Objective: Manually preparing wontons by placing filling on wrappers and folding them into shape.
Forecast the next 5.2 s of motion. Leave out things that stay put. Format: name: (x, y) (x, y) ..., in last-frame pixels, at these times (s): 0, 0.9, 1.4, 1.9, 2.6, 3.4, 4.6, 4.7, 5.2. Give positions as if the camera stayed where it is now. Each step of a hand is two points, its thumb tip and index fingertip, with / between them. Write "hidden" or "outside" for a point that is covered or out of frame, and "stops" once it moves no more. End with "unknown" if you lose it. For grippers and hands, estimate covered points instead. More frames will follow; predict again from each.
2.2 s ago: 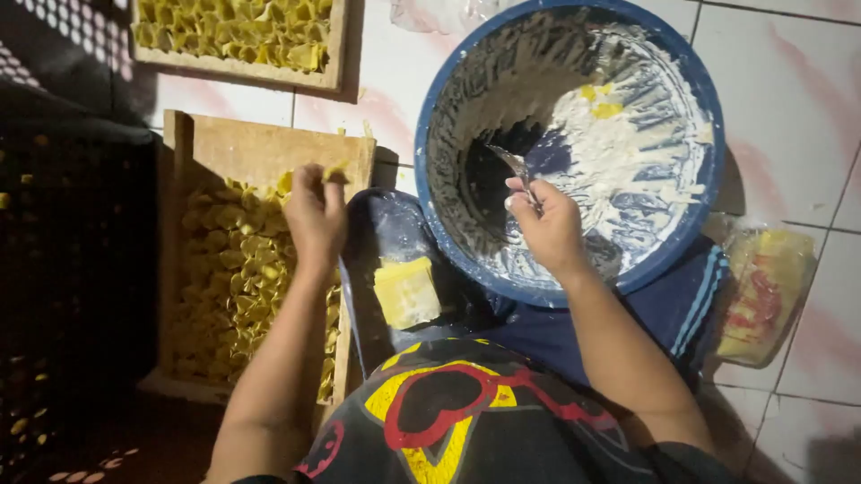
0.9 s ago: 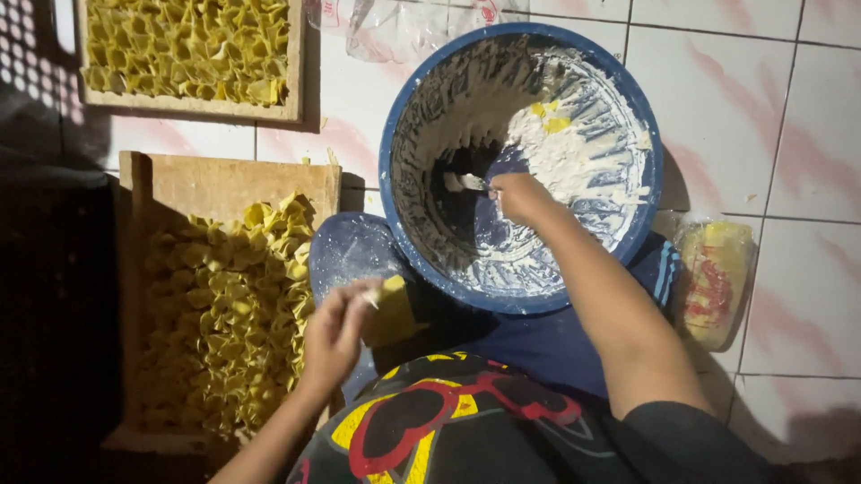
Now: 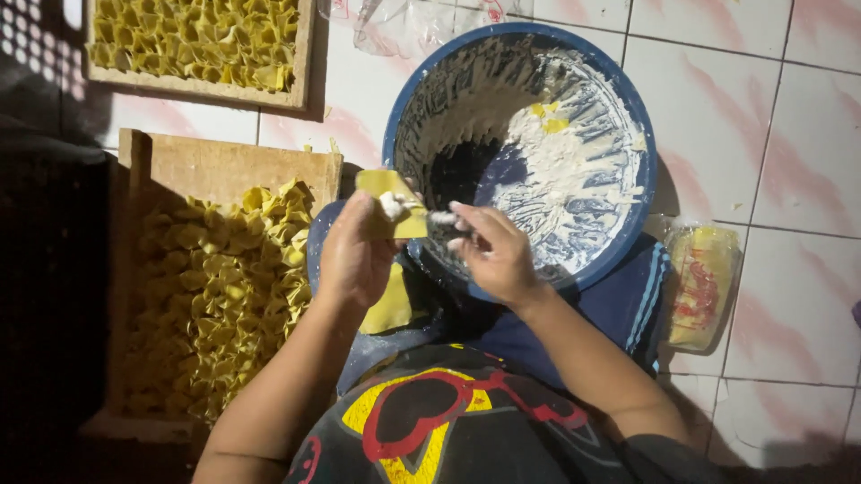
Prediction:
metal fork: (452, 222) (444, 235) (482, 200) (474, 203) (417, 232) (546, 175) (494, 171) (484, 181) (420, 221)
yellow wonton wrapper: (391, 204) (425, 243) (429, 230) (431, 234) (420, 248) (292, 191) (275, 179) stops
yellow wonton wrapper: hidden hidden hidden hidden hidden (388, 304) (386, 298) (386, 294) (400, 279)
left hand: (376, 193)/(390, 187) (422, 243)/(425, 223) (419, 228)/(422, 218) (433, 233)/(429, 221) (421, 256)/(414, 246) (307, 204)/(307, 199) (398, 330)/(405, 324) (392, 324)/(392, 315) (377, 265)/(382, 271)
right hand: (450, 234)/(452, 208) (432, 229)/(434, 228) (455, 225)/(450, 218) (456, 223)/(448, 221) (424, 240)/(427, 242) (542, 204)/(544, 196) (508, 190)/(499, 179) (506, 194)/(493, 194) (408, 282)/(415, 243)

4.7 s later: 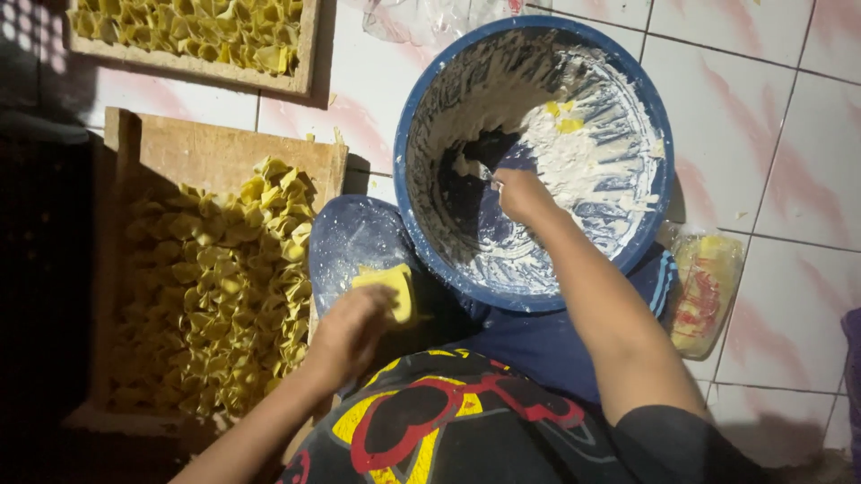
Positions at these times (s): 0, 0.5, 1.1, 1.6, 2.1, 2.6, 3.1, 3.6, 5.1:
metal fork: (487, 176) (426, 216) (411, 238) (420, 236) (424, 260) (430, 272) (443, 222) (418, 251) (435, 223)
yellow wonton wrapper: (386, 289) (400, 274) (337, 257) (363, 237) (390, 243) (377, 258) (357, 231) (394, 255) (404, 252)
left hand: (393, 320)/(393, 311) (382, 260)/(386, 266) (309, 255)/(312, 253) (322, 233)/(342, 227) (348, 237)/(370, 220) (348, 242)/(370, 242) (309, 223)/(339, 214) (374, 238)/(397, 251) (402, 256)/(399, 238)
right hand: (509, 191)/(495, 190) (410, 278)/(419, 238) (428, 253)/(423, 249) (449, 241)/(432, 232) (449, 265)/(441, 279) (461, 274)/(449, 286) (422, 250)/(430, 230) (394, 254)/(403, 246) (409, 261)/(405, 242)

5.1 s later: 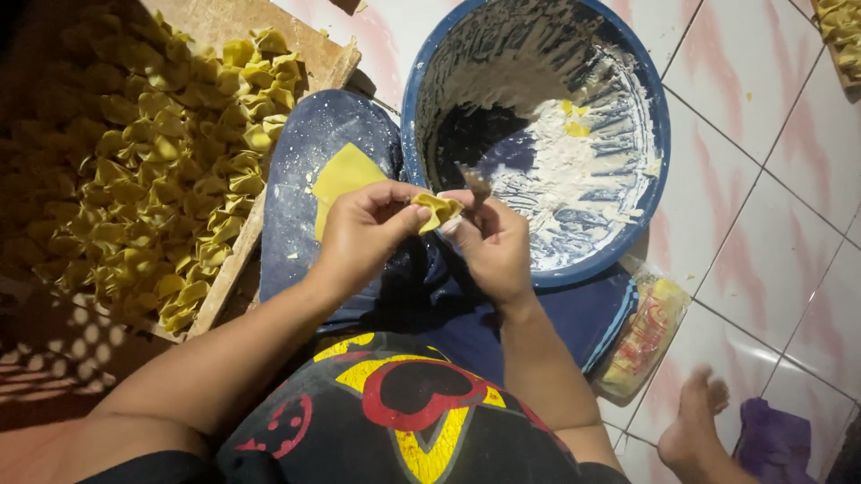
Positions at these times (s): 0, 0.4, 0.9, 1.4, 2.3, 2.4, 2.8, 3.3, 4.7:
metal fork: (478, 195) (458, 196) (484, 174) (474, 177) (566, 205) (570, 208) (580, 176) (550, 182) (457, 182)
yellow wonton wrapper: (436, 211) (445, 212) (291, 111) (210, 18) (263, 24) stops
yellow wonton wrapper: (348, 179) (348, 179) (348, 179) (348, 179) (420, 180) (420, 184) (424, 195) (391, 203) (453, 156)
left hand: (425, 215)/(424, 196) (433, 230)/(451, 201) (290, 116)/(290, 100) (200, 30)/(213, 17) (405, 228)/(408, 219) (404, 228)/(406, 218) (398, 228)/(405, 221) (352, 165)/(354, 177) (404, 122)/(424, 135)
right hand: (436, 222)/(437, 202) (450, 214)/(442, 210) (483, 202)/(483, 188) (483, 201)/(477, 197) (584, 223)/(576, 214) (587, 224)/(581, 213) (581, 205)/(583, 200) (549, 206)/(549, 197) (468, 201)/(467, 188)

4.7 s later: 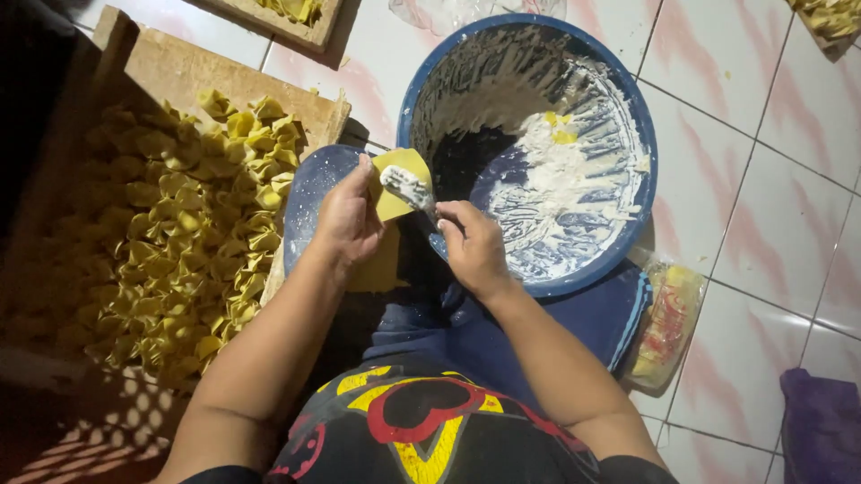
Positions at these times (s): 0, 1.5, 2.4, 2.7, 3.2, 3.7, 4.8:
metal fork: (425, 203) (449, 220) (469, 236) (466, 239) (483, 199) (467, 196) (454, 200)
yellow wonton wrapper: (400, 183) (421, 231) (432, 234) (431, 238) (432, 219) (439, 218) (163, 217)
left hand: (366, 157)/(388, 165) (451, 173)/(457, 220) (437, 227)/(434, 216) (434, 233)/(439, 222) (419, 218)/(424, 203) (428, 230)/(436, 203) (148, 218)/(135, 220)
right hand: (439, 220)/(435, 208) (434, 221)/(442, 206) (441, 227)/(441, 227) (438, 230)/(438, 230) (454, 213)/(448, 204) (429, 230)/(436, 213) (454, 221)/(449, 218)

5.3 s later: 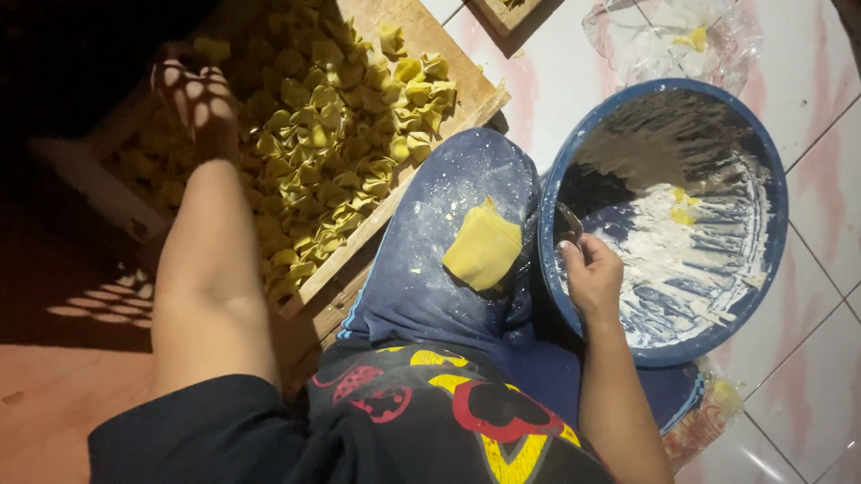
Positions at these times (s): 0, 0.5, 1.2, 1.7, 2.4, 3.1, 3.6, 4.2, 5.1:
metal fork: (573, 229) (576, 230) (647, 243) (650, 216) (632, 198) (595, 208) (603, 216) (597, 261) (605, 275)
yellow wonton wrapper: (482, 247) (482, 247) (502, 251) (509, 261) (505, 199) (532, 185) (543, 179) (579, 247) (573, 256)
left hand: (203, 86)/(196, 78) (234, 81)/(214, 66) (500, 289)/(503, 288) (507, 296)/(508, 293) (483, 170)/(500, 166) (515, 170)/(526, 169) (518, 160)/(529, 170) (585, 222)/(583, 243) (571, 252)/(572, 238)
right hand: (568, 250)/(564, 241) (570, 251)/(568, 239) (640, 262)/(640, 252) (648, 229)/(648, 222) (632, 218)/(631, 206) (607, 246)/(605, 223) (613, 250)/(615, 235) (597, 260)/(600, 245) (600, 263)/(599, 260)

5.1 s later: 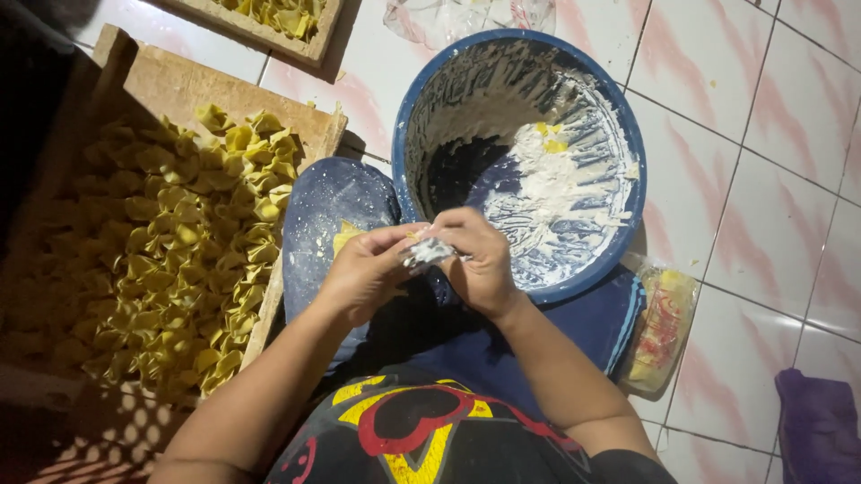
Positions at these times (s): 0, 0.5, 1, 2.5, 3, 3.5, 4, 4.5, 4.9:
metal fork: (437, 251) (458, 200) (453, 208) (496, 256) (494, 267) (474, 276) (511, 156) (465, 168) (469, 159)
yellow wonton wrapper: (417, 245) (421, 236) (426, 228) hidden hidden hidden hidden hidden hidden
yellow wonton wrapper: hidden hidden (345, 262) (345, 262) (361, 264) (336, 245) (382, 162) stops
left hand: (416, 242)/(421, 227) (411, 229)/(417, 218) (416, 245)/(424, 217) (308, 228)/(312, 212) (360, 296)/(364, 286) (317, 230)/(323, 231) (367, 152)/(372, 142) (382, 170)/(374, 144) (375, 162)/(375, 146)
right hand: (424, 244)/(428, 240) (444, 228)/(436, 218) (422, 246)/(432, 225) (510, 280)/(505, 271) (514, 288)/(508, 283) (495, 296)/(490, 292) (526, 189)/(521, 176) (490, 187)/(477, 175) (487, 186)/(476, 172)

